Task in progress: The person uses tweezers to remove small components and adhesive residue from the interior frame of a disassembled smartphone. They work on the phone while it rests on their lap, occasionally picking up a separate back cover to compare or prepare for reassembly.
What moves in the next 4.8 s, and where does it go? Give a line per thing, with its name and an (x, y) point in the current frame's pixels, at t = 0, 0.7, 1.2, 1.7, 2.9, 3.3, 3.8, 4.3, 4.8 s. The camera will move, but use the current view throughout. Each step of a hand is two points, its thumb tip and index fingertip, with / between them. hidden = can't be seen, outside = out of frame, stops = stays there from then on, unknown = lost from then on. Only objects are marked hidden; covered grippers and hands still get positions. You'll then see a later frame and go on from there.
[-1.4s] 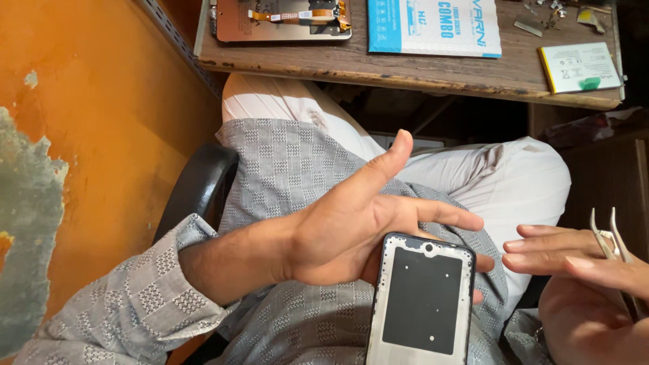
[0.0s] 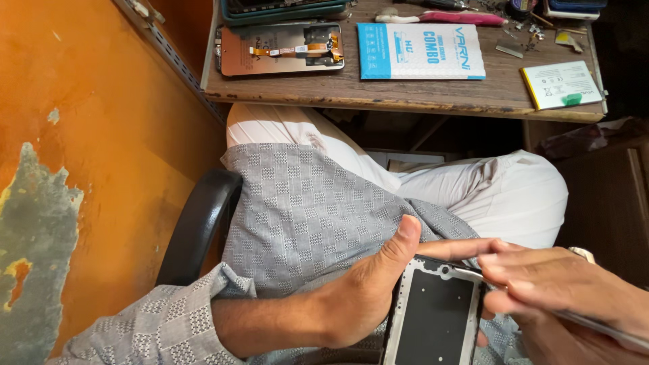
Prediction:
smartphone frame with black pad: (431, 340) (410, 316) (338, 266) (290, 211) (341, 244) (356, 263) (377, 265) (384, 270) (385, 265)
metal tweezers: (586, 322) (446, 26) hidden hidden (447, 42) stops
copper-backed display panel with flex cable: (282, 49) (282, 49) (282, 49) (283, 53) (415, 225) (471, 198) (534, 190) (543, 198) (550, 197)
left hand: (409, 218)/(481, 249) (367, 223)/(471, 247) (287, 190)/(376, 189) (228, 155)/(303, 145) (304, 181)/(384, 188) (336, 215)/(385, 204) (370, 272)/(388, 242) (369, 313)/(403, 251) (374, 324)/(406, 255)
right hand: (515, 311)/(485, 279) (454, 46)/(464, 41) (337, 88)/(337, 22) (328, 90)/(330, 22) (466, 224)/(406, 229) (526, 220)/(459, 202) (559, 238)/(513, 216) (563, 241)/(519, 220) (569, 245)/(518, 219)

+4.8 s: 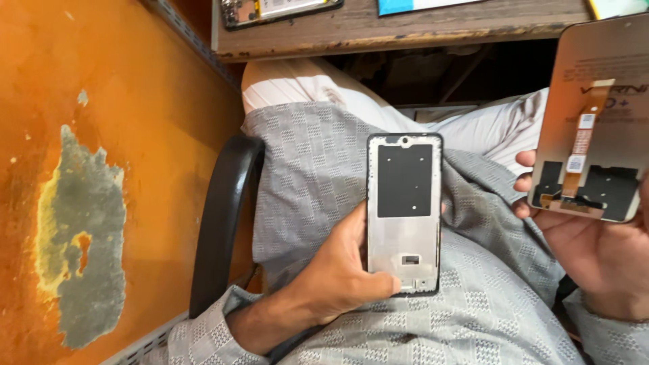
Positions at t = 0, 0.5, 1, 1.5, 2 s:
smartphone frame with black pad: (404, 215) (403, 211) (413, 216) (359, 158) (364, 170)
copper-backed display panel with flex cable: (595, 120) (597, 122) (604, 137) (525, 186) (494, 193)
left hand: (396, 275)/(426, 203) (355, 178)/(436, 188) (356, 179)/(443, 182) (336, 183)/(368, 117) (355, 197)/(366, 114)
right hand: (620, 173)/(557, 153) outside/(552, 147) (610, 201)/(553, 163) (501, 278)/(497, 200) (486, 283)/(500, 203)

